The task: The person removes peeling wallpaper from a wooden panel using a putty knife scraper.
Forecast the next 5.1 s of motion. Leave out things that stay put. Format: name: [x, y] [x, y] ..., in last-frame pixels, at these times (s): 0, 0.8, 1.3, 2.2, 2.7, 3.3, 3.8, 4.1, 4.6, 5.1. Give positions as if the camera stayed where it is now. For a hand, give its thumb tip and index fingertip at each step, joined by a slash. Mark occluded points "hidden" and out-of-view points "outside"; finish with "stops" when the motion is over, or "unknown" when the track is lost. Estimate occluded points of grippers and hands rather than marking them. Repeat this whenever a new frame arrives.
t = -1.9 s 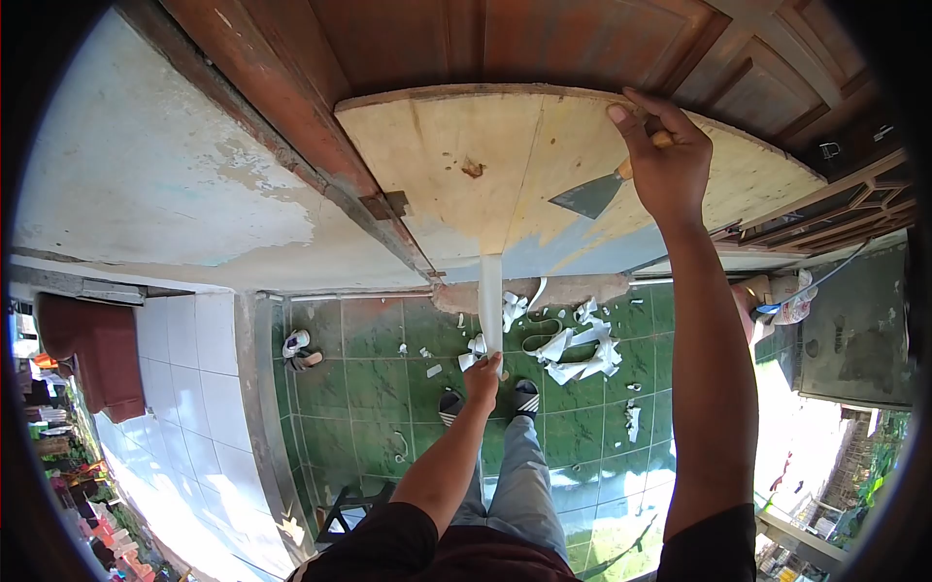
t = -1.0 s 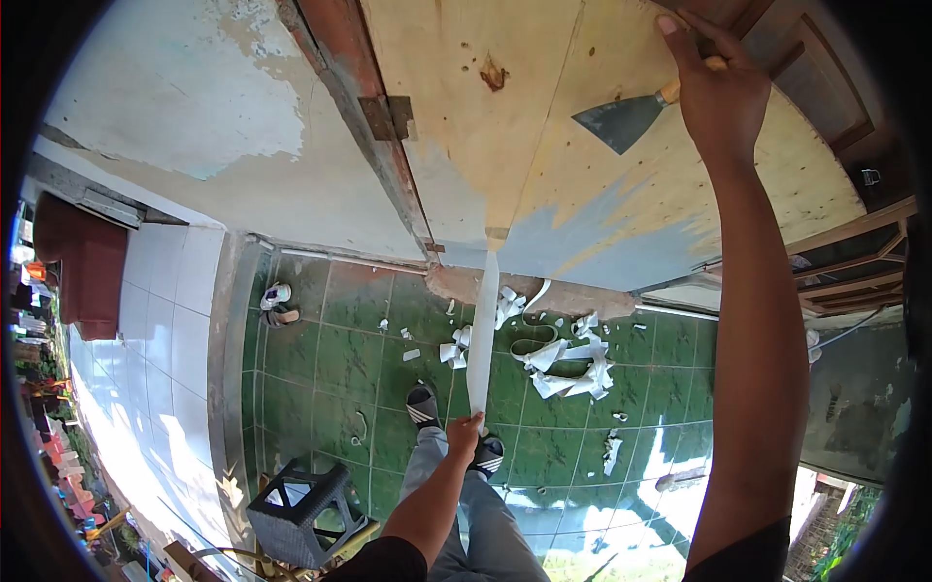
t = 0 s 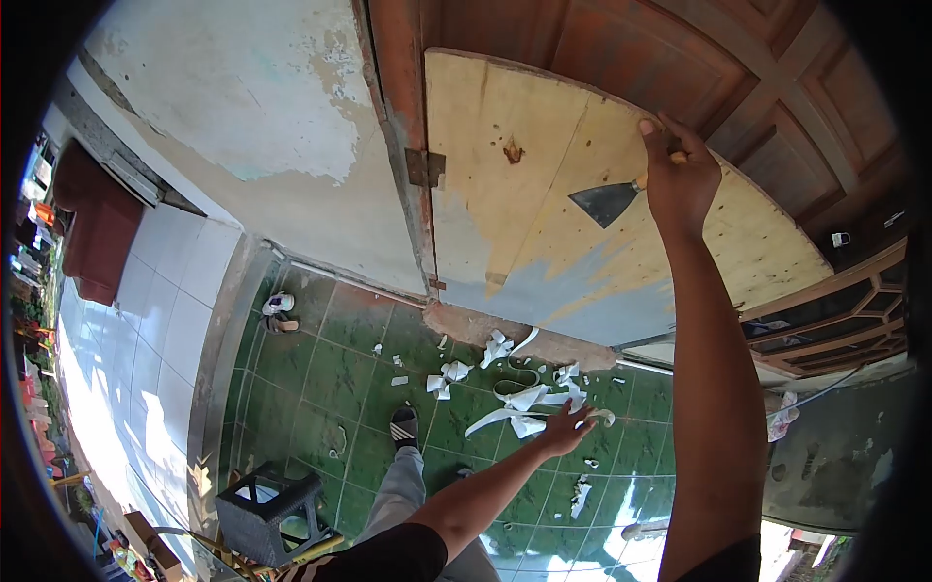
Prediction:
putty knife with wooden handle: [629, 189] [554, 173] [468, 196] [465, 208] [471, 210] [479, 206] [484, 206] [486, 207] [478, 214] [468, 197]
hinged plywood panel: [594, 226] [563, 161] [587, 158] [616, 236] [607, 241] [606, 234] stops
long white wallpaper strip: [498, 416] [532, 448] stops
left hand: [592, 422]/[592, 414] [460, 111]/[470, 83] [455, 186]/[460, 186] [514, 86]/[512, 82] [512, 77]/[555, 70] [317, 206]/[332, 198] [230, 317]/[230, 321] [292, 265]/[295, 266] [415, 198]/[425, 222] [477, 166]/[465, 201]
right hand: [642, 124]/[656, 114] [550, 160]/[585, 159] [471, 191]/[491, 209] [481, 196]/[464, 192] [486, 199]/[472, 195] [497, 199]/[479, 191] [502, 195]/[483, 192] [501, 200]/[486, 196] [485, 207]/[480, 202] [478, 190]/[461, 193]

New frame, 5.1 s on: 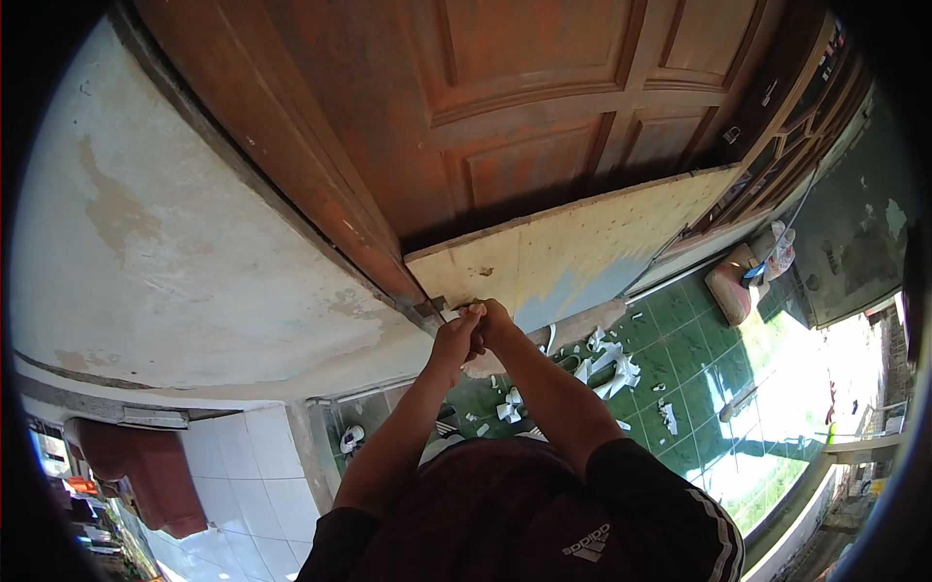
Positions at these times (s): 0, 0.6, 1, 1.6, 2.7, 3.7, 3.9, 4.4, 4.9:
putty knife with wooden handle: [469, 308] [476, 310] [488, 322] [675, 249] [651, 236] [656, 236] [656, 235] [583, 340] [481, 333]
hinged plywood panel: [565, 259] [565, 259] [565, 259] [625, 239] [608, 235] [613, 237] [611, 235] [567, 256] [567, 256]
metal slide bolt: hidden hidden [691, 224] [693, 245] [683, 235] [673, 242] stops
left hand: [476, 307]/[482, 329] [489, 316]/[492, 336] [492, 345]/[493, 353] [657, 231]/[653, 229] [636, 211]/[634, 211] [635, 210]/[633, 210] [634, 211]/[632, 211] [571, 350]/[565, 351] [455, 434]/[449, 427]
right hand: [471, 298]/[464, 310] [480, 294]/[471, 310] [533, 286]/[522, 302] [685, 249]/[681, 256] [680, 240]/[692, 233] [678, 235]/[691, 228] [676, 246]/[692, 241] [591, 346]/[585, 329] [488, 347]/[489, 334]

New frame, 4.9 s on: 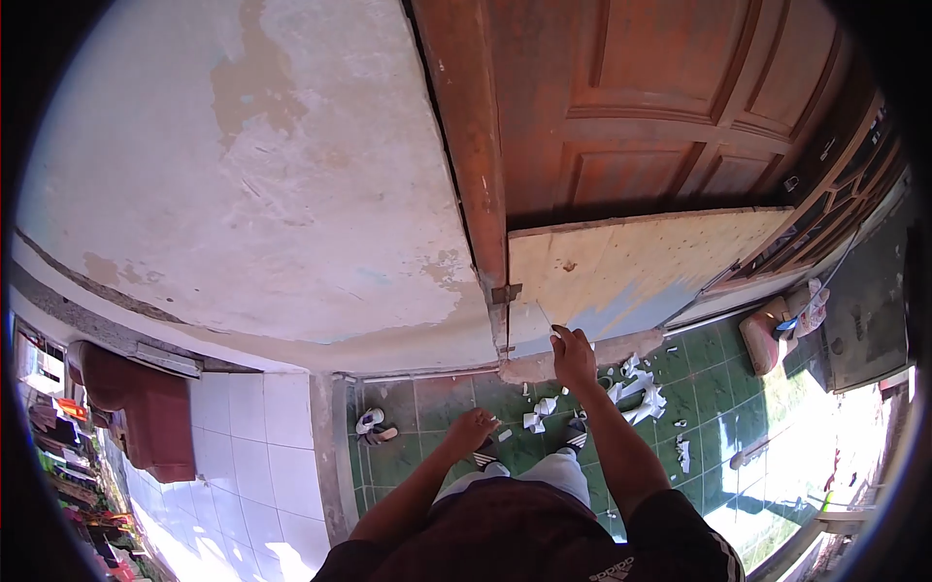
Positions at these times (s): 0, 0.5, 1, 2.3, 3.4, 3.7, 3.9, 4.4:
putty knife with wooden handle: [550, 324] [563, 446] [580, 436] [542, 304] [545, 298] [545, 300] [548, 299] [554, 301]
left hand: [500, 423]/[494, 417] [535, 305]/[532, 313] [537, 372]/[537, 380] [570, 397]/[564, 378] [574, 379]/[580, 374] [574, 391]/[571, 396] [574, 381]/[568, 380] [573, 369]/[573, 368]
right hand: [555, 339]/[557, 327] [563, 456]/[567, 452] [582, 443]/[584, 440] [557, 309]/[553, 303] [555, 309]/[551, 301] [556, 309]/[553, 301] [556, 312]/[553, 304] [561, 305]/[561, 301]

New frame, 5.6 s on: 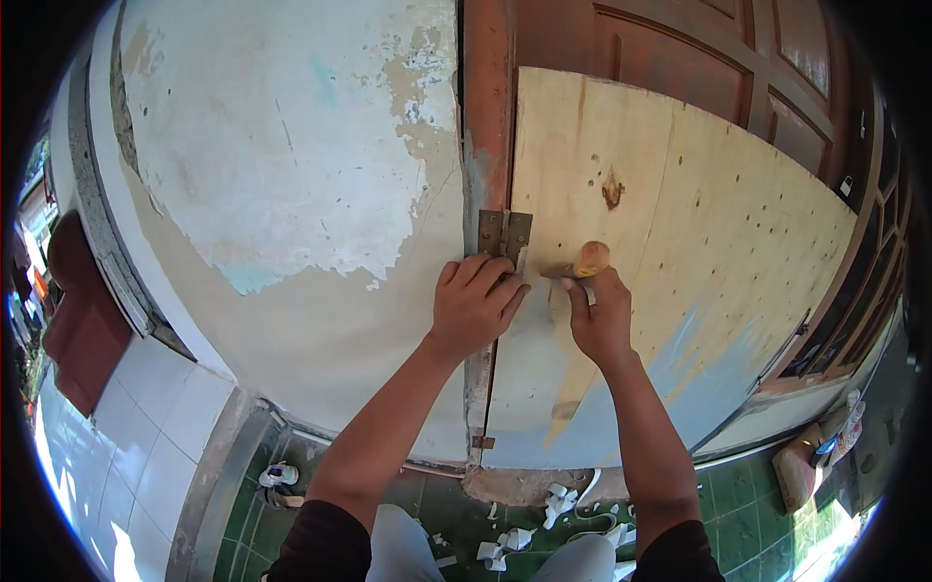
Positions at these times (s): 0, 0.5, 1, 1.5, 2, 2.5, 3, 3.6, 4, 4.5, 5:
putty knife with wooden handle: [577, 266] [587, 267] [584, 267] [624, 265] [626, 272] [626, 271] [635, 263] [641, 292] [642, 292] [641, 294] [592, 269]
short white wallpaper strip: hidden hidden hidden [537, 280] [542, 298] [539, 341] [545, 331] [543, 373] [540, 408] [524, 538] hidden
left hand: [521, 290]/[516, 286] [527, 286]/[517, 274] [517, 288]/[522, 277] [534, 285]/[539, 276] [530, 300]/[535, 297] [521, 376]/[524, 373] [540, 333]/[548, 329] [534, 402]/[539, 399] [528, 449]/[533, 446] [511, 539]/[518, 534] [524, 547]/[525, 545]
right hand: [569, 282]/[575, 273] [568, 277]/[581, 271] [570, 279]/[583, 274] [593, 278]/[604, 270] [600, 284]/[607, 272] [598, 284]/[606, 270] [603, 282]/[605, 271] [609, 305]/[611, 290] [609, 305]/[612, 288] [606, 306]/[608, 291] [565, 287]/[580, 284]

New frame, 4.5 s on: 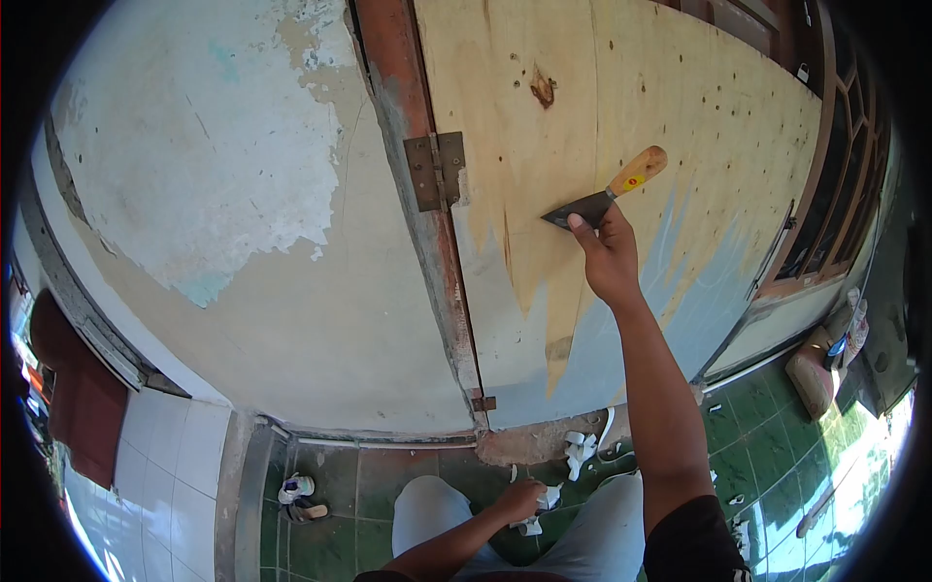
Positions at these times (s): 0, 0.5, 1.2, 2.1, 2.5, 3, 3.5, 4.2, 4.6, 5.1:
putty knife with wooden handle: [606, 196] [543, 180] [533, 192] [618, 158] [616, 160] [615, 159] [615, 159] [616, 160] [616, 160] [611, 167]
narrow white wallpaper strip: hidden hidden hidden [490, 239] [490, 276] [495, 259] [499, 302] [509, 348] [521, 388] [543, 482]
left hand: [537, 499]/[543, 493] [553, 505]/[553, 502] [502, 333]/[502, 321] [489, 240]/[489, 237] [490, 305]/[488, 303] [487, 266]/[491, 253] [496, 330]/[501, 324] [509, 397]/[513, 389] [522, 449]/[527, 441] [530, 480]/[533, 476]
right hand: [570, 218]/[569, 201] [519, 206]/[535, 199] [516, 211]/[530, 208] [582, 178]/[581, 168] [579, 178]/[580, 168] [579, 178]/[578, 169] [578, 178]/[578, 170] [578, 179]/[578, 170] [577, 178]/[577, 171] [572, 185]/[572, 175]

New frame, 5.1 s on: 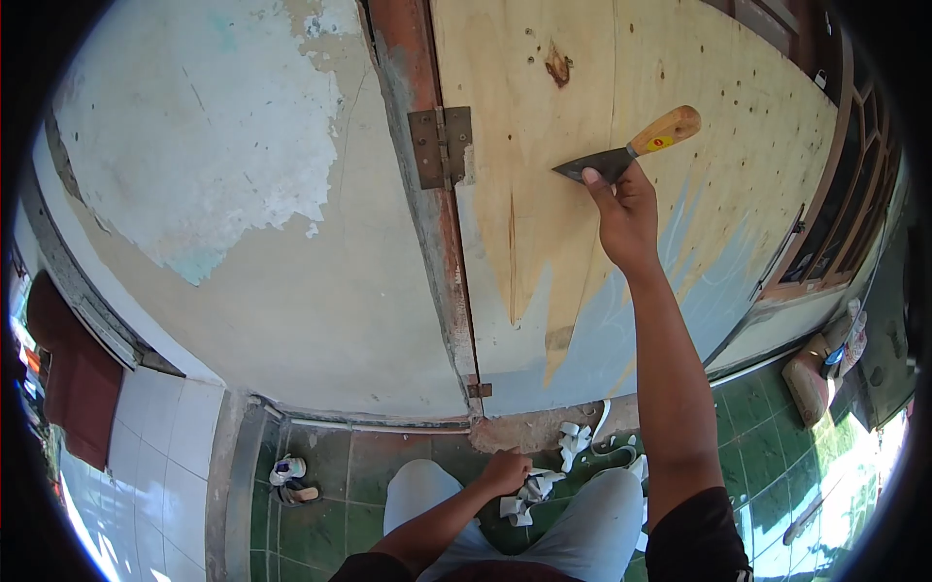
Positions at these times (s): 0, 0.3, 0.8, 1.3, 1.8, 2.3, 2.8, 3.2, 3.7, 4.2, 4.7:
putty knife with wooden handle: [626, 153] [551, 165] [546, 160] [549, 191] [505, 228] [500, 229] [499, 228] [485, 229] [545, 196] [513, 209] [508, 205]
left hand: [524, 471]/[527, 467] [535, 483]/[538, 477] [531, 494]/[543, 479] [517, 404]/[524, 389] [424, 261]/[426, 245] [421, 263]/[424, 248] [423, 260]/[424, 249] [420, 263]/[424, 247] [431, 260]/[427, 244] stops
right hand: [585, 169]/[584, 159] [517, 189]/[535, 183] [505, 186]/[519, 183] [505, 207]/[512, 204] [504, 214]/[484, 195] [502, 212]/[476, 194] [505, 211]/[476, 194] [504, 209]/[474, 189] [531, 204]/[512, 181] [505, 214]/[493, 190] [515, 213]/[497, 197]

